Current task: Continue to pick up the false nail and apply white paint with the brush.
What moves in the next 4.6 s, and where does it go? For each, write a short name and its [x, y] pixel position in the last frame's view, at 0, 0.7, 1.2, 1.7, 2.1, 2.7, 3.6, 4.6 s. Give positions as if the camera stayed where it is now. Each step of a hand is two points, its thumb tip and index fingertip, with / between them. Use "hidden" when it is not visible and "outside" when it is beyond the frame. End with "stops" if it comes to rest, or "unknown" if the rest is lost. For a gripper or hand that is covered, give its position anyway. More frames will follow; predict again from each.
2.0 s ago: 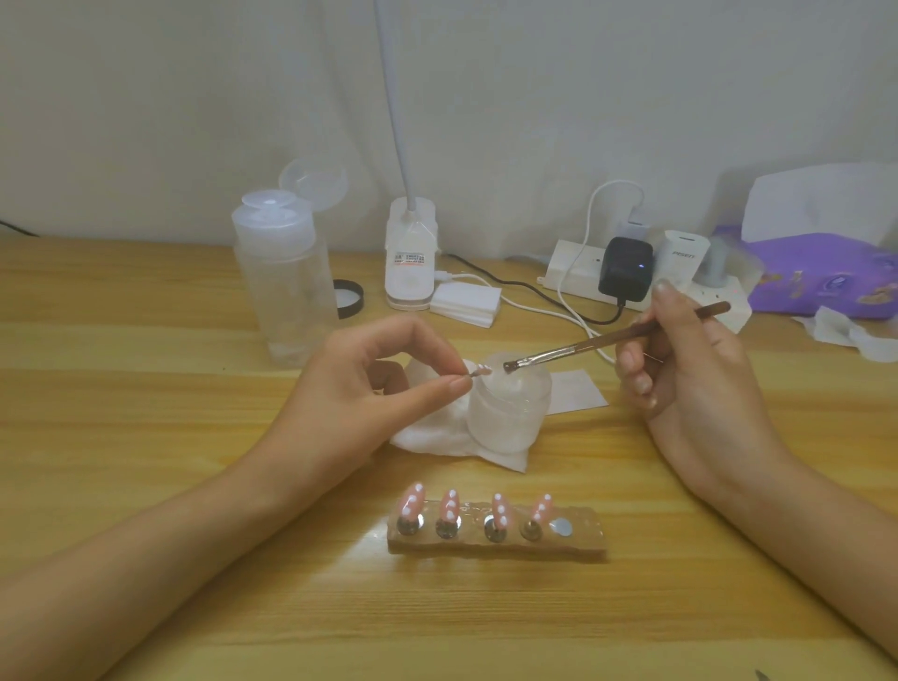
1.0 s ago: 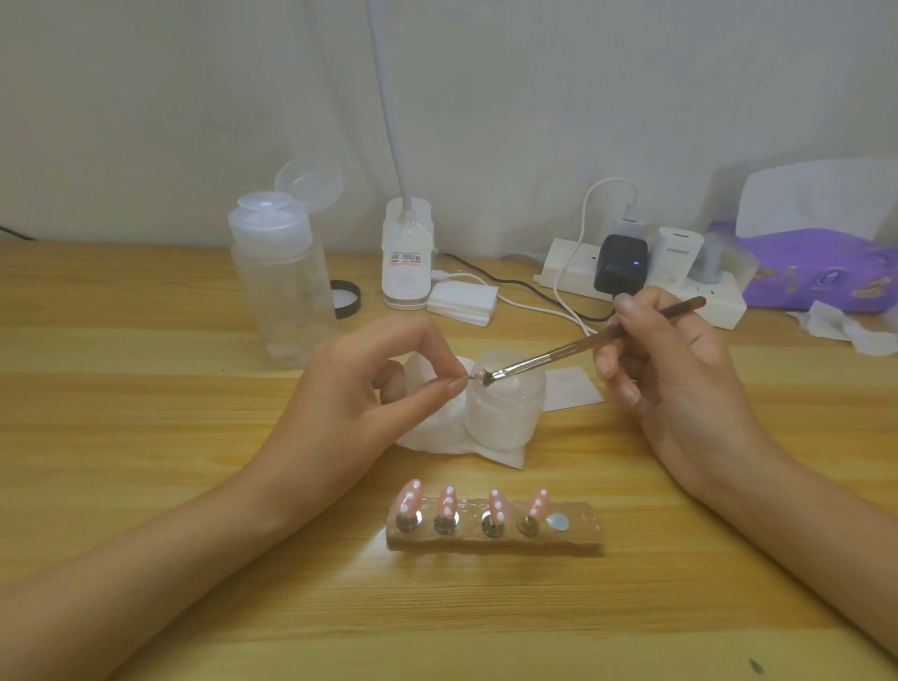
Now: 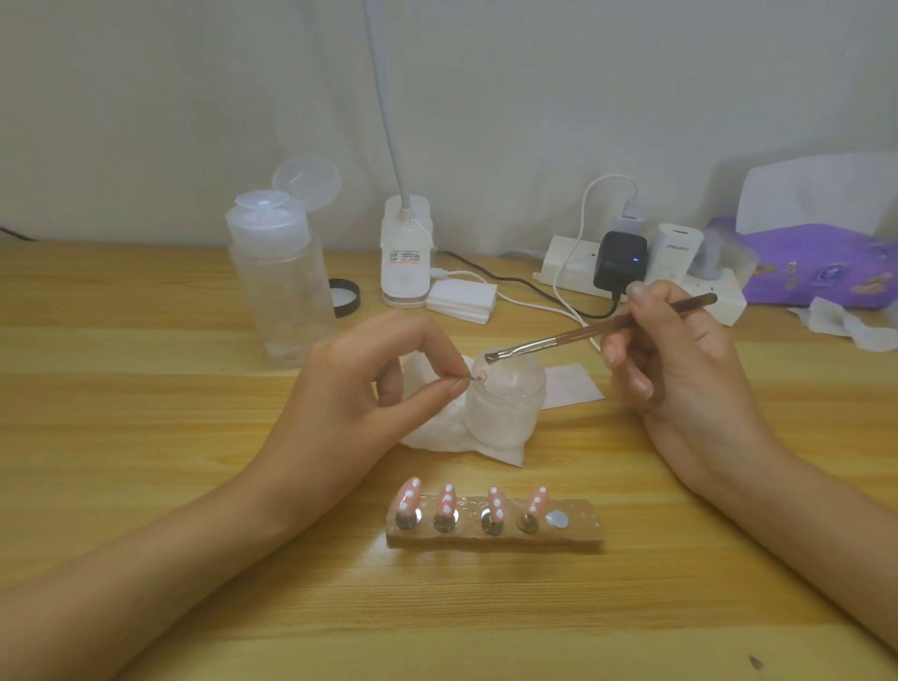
right hand: [636, 281]/[639, 319] [631, 278]/[633, 320] [634, 281]/[639, 319] [629, 284]/[637, 318] [631, 281]/[633, 317] [630, 283]/[631, 320] [639, 276]/[646, 314] [572, 299]/[591, 341]

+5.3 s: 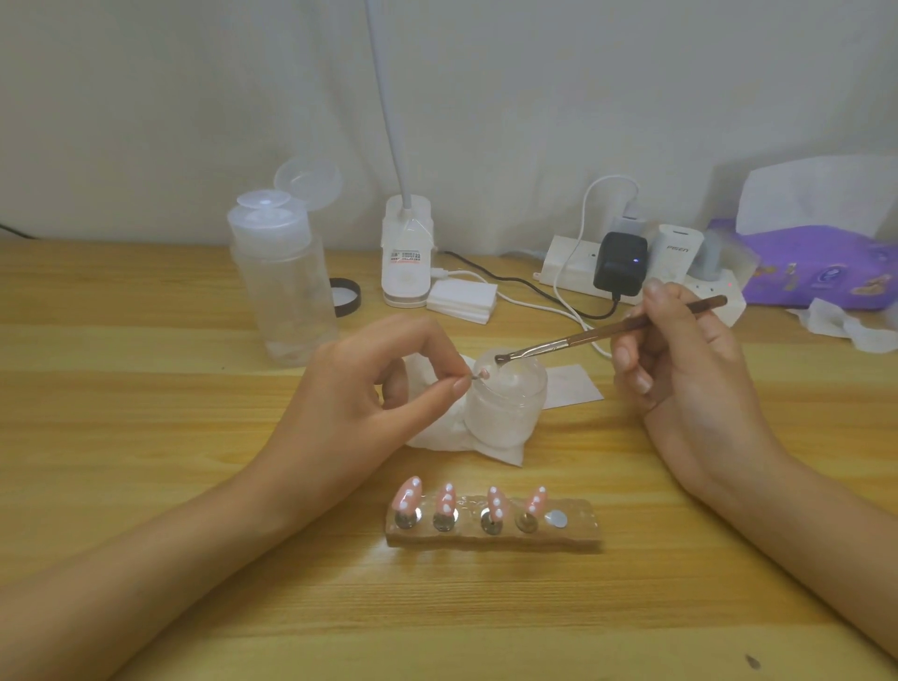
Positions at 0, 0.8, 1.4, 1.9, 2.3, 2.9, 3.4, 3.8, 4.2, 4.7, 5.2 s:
brown-handled nail brush: [612, 330] [598, 337] [597, 336] [594, 335] [596, 336] [598, 337] [598, 338] [660, 318] [670, 329] [687, 318] [598, 334]
right hand: [647, 279]/[647, 317] [634, 283]/[626, 320] [634, 282]/[627, 324] [633, 280]/[624, 321] [628, 283]/[626, 322] [628, 283]/[626, 322] [627, 284]/[627, 325] [685, 265]/[690, 304] [683, 297]/[685, 305] [719, 284]/[717, 298] [652, 277]/[630, 321]

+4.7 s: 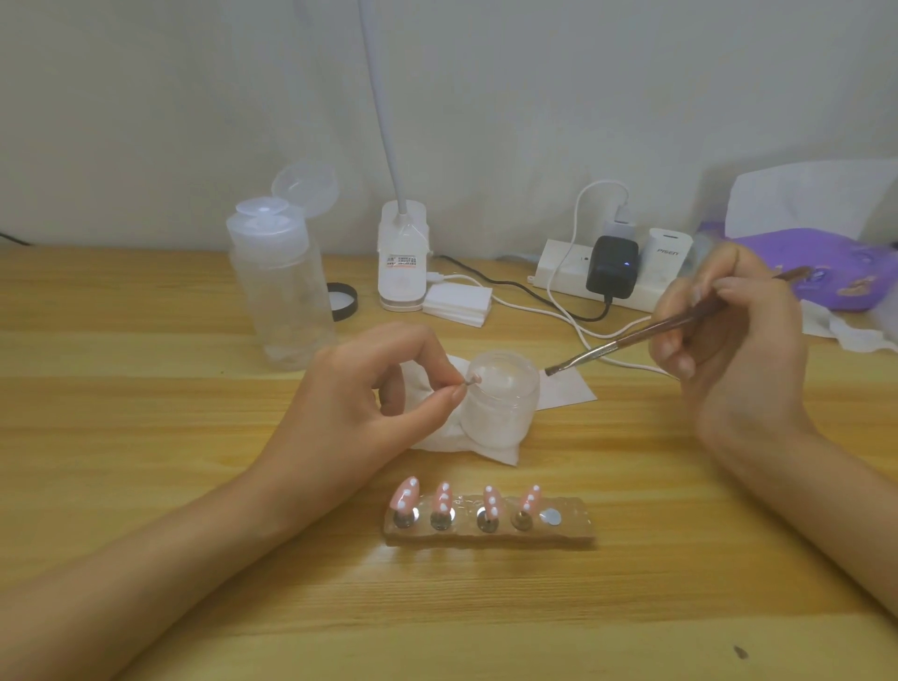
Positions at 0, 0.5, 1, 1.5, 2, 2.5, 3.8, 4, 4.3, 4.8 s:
brown-handled nail brush: [676, 320] [590, 336] [583, 341] [586, 341] [589, 343] [534, 268] [537, 275] [550, 278] [620, 398] [613, 423]
small pink dotted false nail on metal stand: [473, 381] [476, 379] [476, 380] [475, 378] [474, 379] [461, 359] [478, 366] [486, 368] [576, 485] [565, 501]
left hand: [460, 391]/[449, 398] [464, 388]/[455, 391] [465, 388]/[453, 392] [460, 391]/[451, 395] [467, 391]/[450, 399] [453, 365]/[413, 348] [466, 370]/[435, 371] [457, 355]/[446, 375] [353, 275]/[405, 345] [392, 557]/[453, 407]
right hand: [706, 287]/[704, 300] [641, 280]/[621, 323] [622, 287]/[614, 325] [625, 286]/[617, 325] [628, 289]/[622, 324] [510, 327]/[489, 316] [468, 363]/[527, 357] [480, 359]/[544, 353] [561, 492]/[632, 487] [552, 513]/[622, 500]

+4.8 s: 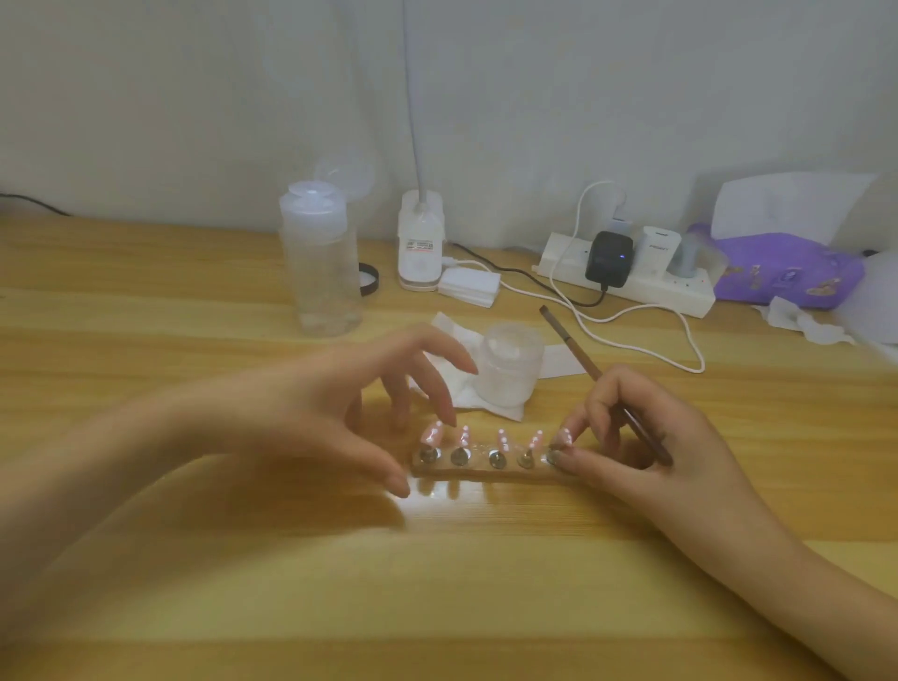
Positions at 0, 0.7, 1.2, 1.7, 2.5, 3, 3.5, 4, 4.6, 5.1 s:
brown-handled nail brush: [603, 382] [707, 254] [625, 292] [609, 308] [592, 314] [591, 316] [601, 311] [605, 322] [640, 312] [670, 318]
large pink dotted false nail on metal stand: [431, 444] [431, 450] [452, 288] [458, 317] [486, 340] stops
left hand: [420, 482]/[473, 365] [442, 449]/[467, 376] [470, 288]/[448, 217] [465, 322]/[453, 299] [488, 345]/[475, 345] [484, 351]/[472, 351] [479, 355]/[470, 354] [481, 351]/[469, 355] [479, 355]/[469, 358] [478, 358]/[467, 359]
right hand: [550, 456]/[608, 442] [729, 245]/[676, 219] [641, 262]/[649, 281] [630, 280]/[641, 308] [611, 288]/[622, 315] [602, 291]/[618, 318] [613, 284]/[628, 314] [603, 292]/[628, 318] [643, 277]/[666, 308] [657, 301]/[670, 296]

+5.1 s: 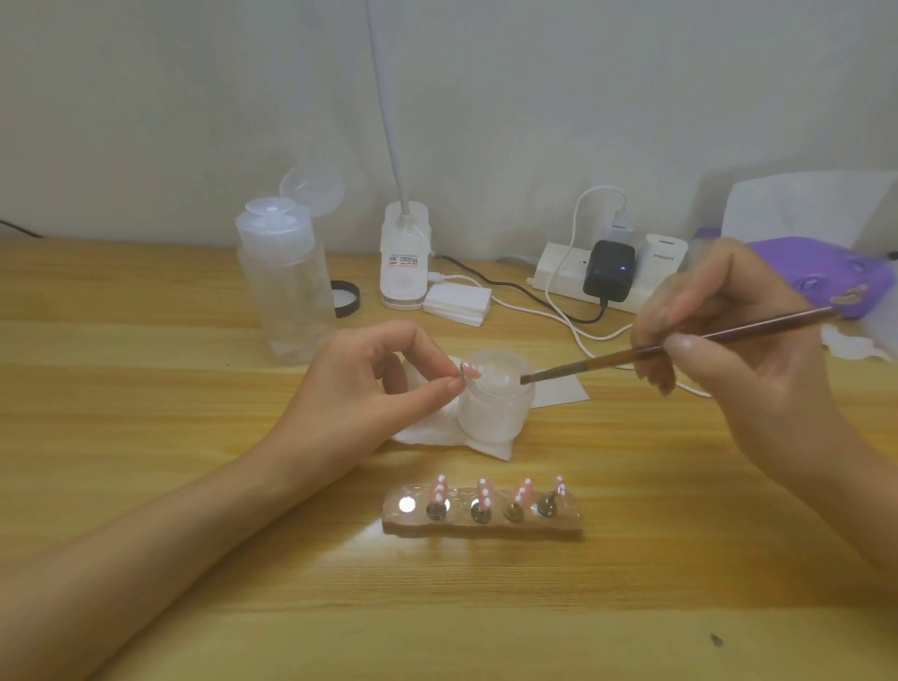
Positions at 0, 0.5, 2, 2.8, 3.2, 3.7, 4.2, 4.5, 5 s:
brown-handled nail brush: [678, 345] [693, 295] [642, 324] [593, 344] [592, 350] [608, 346] [616, 355] [679, 333] [684, 330]
large pink dotted false nail on metal stand: [469, 372] [371, 267] [402, 495] stops
pink dotted false nail on metal stand: [438, 498] [438, 498] [451, 340] [469, 368] stops
left hand: [460, 388]/[446, 392] [392, 275]/[387, 277] [473, 362]/[447, 353] [467, 379]/[451, 381] [463, 384]/[449, 385] [465, 385]/[450, 389] stops
right hand: [661, 325]/[677, 320] [694, 260]/[677, 263] [671, 282]/[665, 318] [611, 322]/[624, 351] [606, 327]/[626, 356] [619, 324]/[637, 353] [624, 332]/[644, 359] [680, 304]/[698, 332] unknown

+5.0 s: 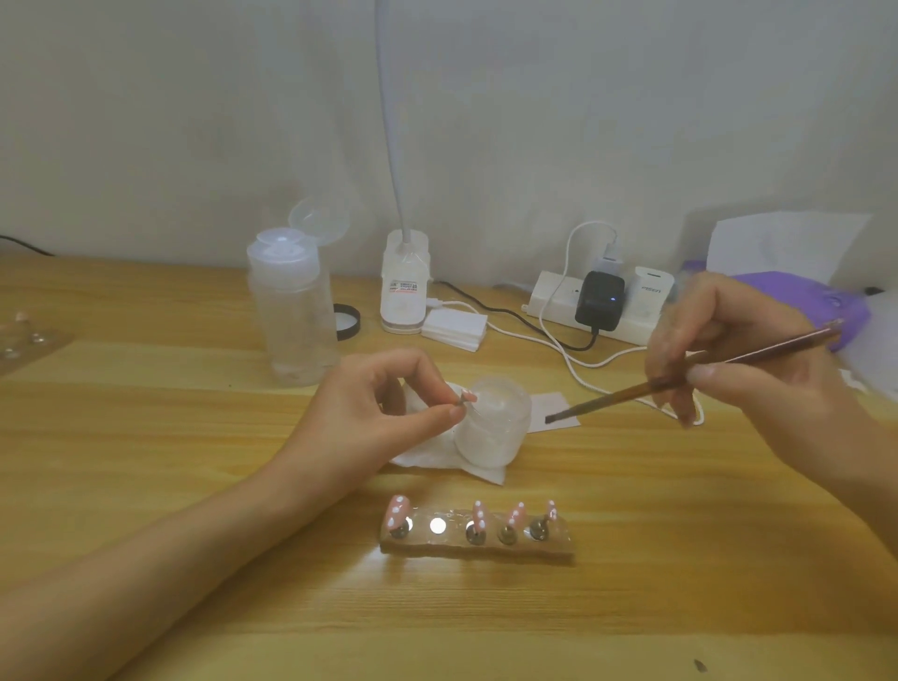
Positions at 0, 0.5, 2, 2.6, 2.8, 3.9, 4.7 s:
brown-handled nail brush: [668, 363] [672, 361] [646, 372] [637, 380] [636, 379] [583, 378] [596, 374]
pink dotted false nail on metal stand: [466, 400] [421, 302] [441, 519] stops
pink dotted false nail on metal stand: [477, 524] [477, 524] [478, 521] [490, 536] [491, 532] [466, 393] [471, 398]
left hand: [461, 412]/[447, 420] [433, 312]/[430, 309] [488, 539]/[484, 530] [504, 546]/[488, 540] [508, 540]/[488, 532] [462, 402]/[451, 406] [462, 405]/[451, 410]

